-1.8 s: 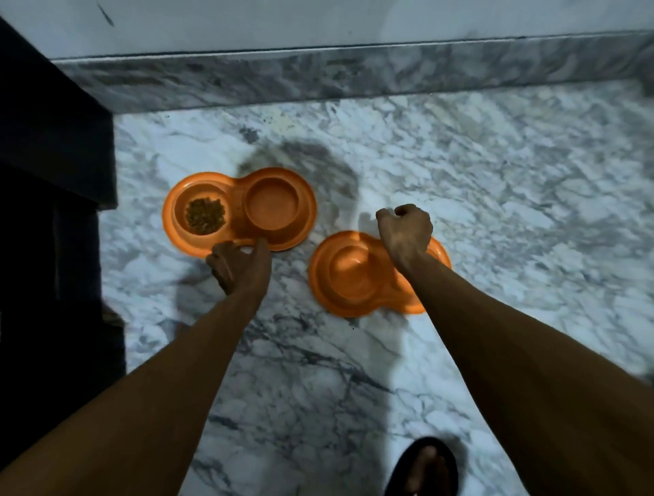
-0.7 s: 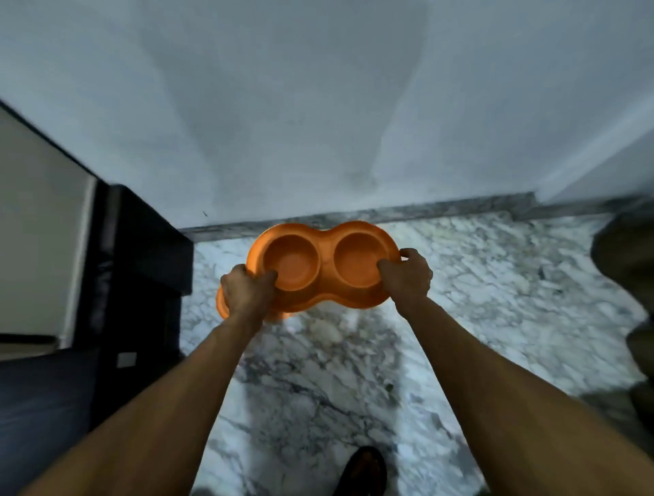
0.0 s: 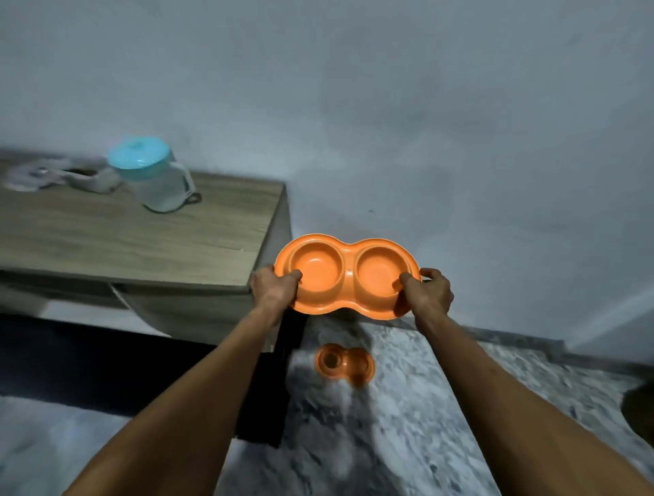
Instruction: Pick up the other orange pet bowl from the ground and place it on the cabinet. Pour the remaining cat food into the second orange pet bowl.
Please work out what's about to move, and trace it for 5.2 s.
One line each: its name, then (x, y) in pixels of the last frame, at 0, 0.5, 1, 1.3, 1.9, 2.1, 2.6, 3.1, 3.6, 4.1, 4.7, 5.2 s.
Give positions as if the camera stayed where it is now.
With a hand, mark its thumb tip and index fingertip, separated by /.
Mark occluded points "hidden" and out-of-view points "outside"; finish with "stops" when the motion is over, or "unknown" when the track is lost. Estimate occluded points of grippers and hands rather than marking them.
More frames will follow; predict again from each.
orange double pet bowl: (347, 276) (154, 273) (59, 235) (39, 216) (51, 217) stops
clear plastic food container: (94, 178) (94, 178) (94, 178) (94, 178) (94, 178) (94, 178) (94, 178) (78, 166) (3, 164) outside outside outside
left hand: (298, 269)/(286, 274) (88, 269)/(83, 275) outside outside (2, 209)/(8, 227) (0, 207)/(4, 224) outside/(12, 207) (7, 239)/(8, 204) stops
right hand: (403, 272)/(420, 269) (221, 262)/(252, 257) (120, 223)/(152, 222) (96, 207)/(127, 208) (86, 210)/(114, 214) (90, 212)/(116, 217) (80, 164)/(100, 182) (79, 166)/(87, 171) (5, 171)/(2, 170) outside outside outside

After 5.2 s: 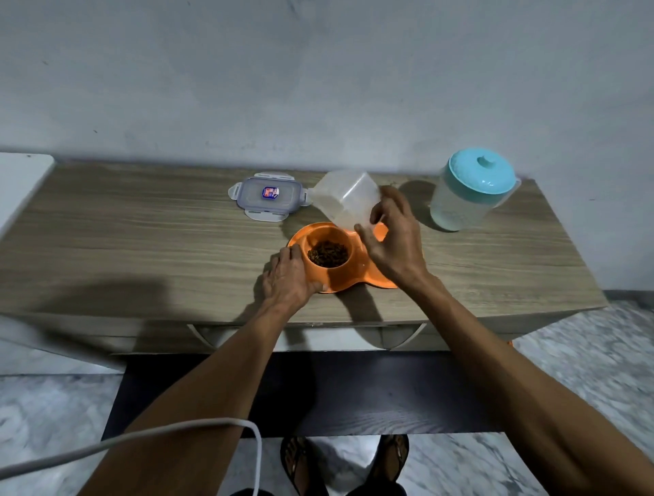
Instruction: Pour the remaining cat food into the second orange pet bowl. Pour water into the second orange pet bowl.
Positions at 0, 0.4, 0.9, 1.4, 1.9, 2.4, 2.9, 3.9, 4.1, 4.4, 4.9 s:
clear plastic food container: (345, 198) (350, 176) (343, 191) stops
water pitcher with blue lid: (471, 189) (471, 189) (471, 189) (471, 189) (471, 189) (470, 189) (458, 203) (458, 210) (460, 209) stops
left hand: (326, 287)/(297, 246) (326, 286)/(297, 244) (326, 285)/(295, 240) (380, 272)/(347, 226) (401, 272)/(362, 229) stops
right hand: (360, 227)/(374, 219) (373, 180)/(382, 181) (370, 193)/(372, 197) (439, 218)/(432, 220) (533, 185)/(517, 192) (499, 175)/(503, 182) (491, 183)/(498, 188) (496, 185)/(505, 191) (498, 182)/(506, 189) stops

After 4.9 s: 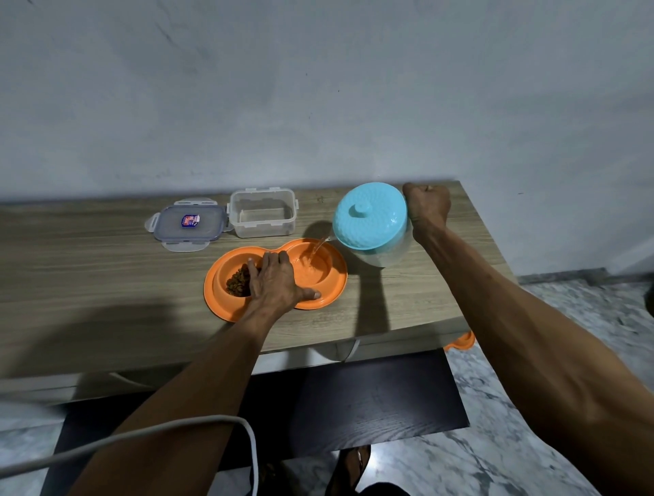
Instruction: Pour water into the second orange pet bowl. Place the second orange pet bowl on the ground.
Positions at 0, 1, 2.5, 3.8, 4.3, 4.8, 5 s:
water pitcher with blue lid: (372, 224) (370, 223) (366, 224) (361, 200) stops
left hand: (320, 292)/(284, 252) (320, 292)/(283, 252) (320, 292)/(284, 252) (319, 290)/(283, 251) (287, 259)/(250, 240) (231, 282)/(214, 295) (234, 282)/(220, 298)
right hand: (405, 193)/(409, 200) (404, 191)/(408, 197) (396, 201)/(407, 204) (388, 187)/(392, 190) (398, 234)/(389, 245) (326, 264)/(341, 271) (326, 266)/(339, 276)

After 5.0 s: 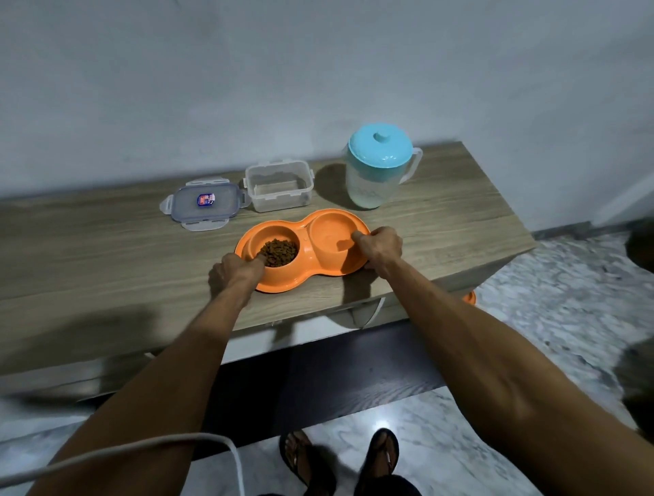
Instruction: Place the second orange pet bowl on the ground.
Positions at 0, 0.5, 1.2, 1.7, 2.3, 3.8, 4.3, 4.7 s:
orange double pet bowl: (304, 248) (372, 256) (632, 266) outside (609, 239) (503, 290) (514, 291) (514, 291)
left hand: (263, 253)/(249, 271) (332, 253)/(311, 263) (581, 254)/(541, 258) (642, 222)/(606, 230) (593, 237)/(577, 247) (489, 296)/(483, 297) (504, 284)/(492, 289) (554, 236)/(532, 243)
right hand: (350, 230)/(362, 240) (428, 246)/(435, 259) outside outside (640, 239)/(639, 243) (522, 289)/(524, 291) (535, 276)/(535, 278) (579, 228)/(568, 233)

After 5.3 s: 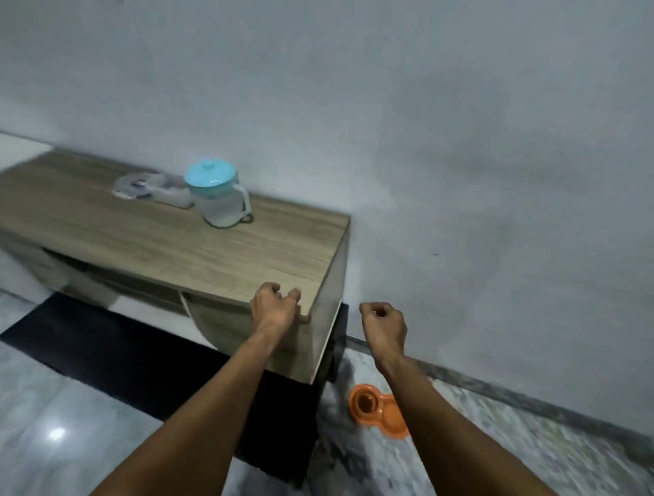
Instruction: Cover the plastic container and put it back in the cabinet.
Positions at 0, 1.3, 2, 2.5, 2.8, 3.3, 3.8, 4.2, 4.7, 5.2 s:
clip-lock container lid with sticker: (136, 185) (136, 185) (135, 182) (138, 182) (121, 156) (172, 171) (176, 180) stops
left hand: (300, 288)/(281, 288) (94, 184)/(96, 191) (129, 185)/(129, 178) (130, 178)/(128, 179) (110, 149)/(106, 149) (162, 159)/(162, 160) (170, 169)/(172, 170) (165, 172)/(167, 170) (160, 184)/(164, 180) (159, 184)/(164, 180)
right hand: (362, 307)/(361, 309) (159, 183)/(169, 188) (188, 188)/(194, 196) (188, 188)/(195, 196) (183, 186)/(190, 193) (203, 185)/(210, 201) (182, 182)/(189, 190) (179, 180)/(202, 186) (161, 202)/(182, 168) (168, 202)/(184, 169)

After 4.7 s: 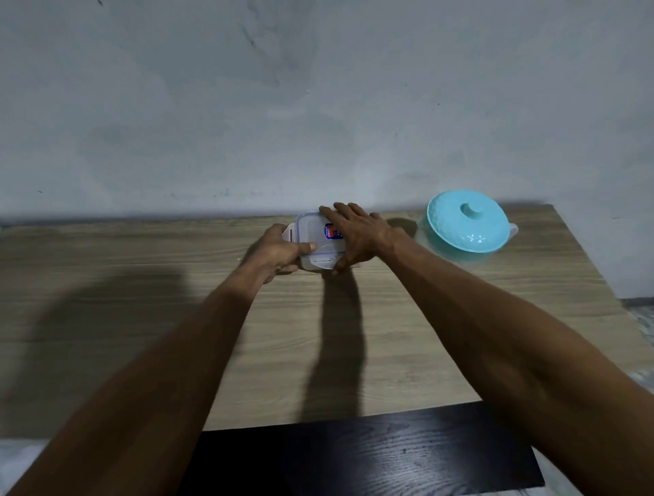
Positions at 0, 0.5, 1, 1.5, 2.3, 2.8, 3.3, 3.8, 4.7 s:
clear plastic food container: (329, 248) (329, 247) (334, 246) (332, 246) (339, 279) (353, 424) outside (252, 420) (241, 375)
clip-lock container lid with sticker: (330, 233) (330, 233) (334, 232) (333, 232) (340, 264) (356, 422) outside (247, 419) (236, 371)
left hand: (315, 246)/(294, 232) (315, 246)/(293, 231) (315, 245)/(286, 231) (312, 241)/(300, 239) (313, 272)/(307, 283) (310, 439)/(293, 466) outside (227, 442)/(208, 424) (211, 393)/(206, 384)
right hand: (334, 274)/(324, 205) (339, 269)/(323, 207) (347, 234)/(367, 229) (354, 232)/(362, 236) (366, 265)/(371, 266) (395, 419)/(396, 397) outside (271, 421)/(282, 404) (259, 376)/(272, 363)

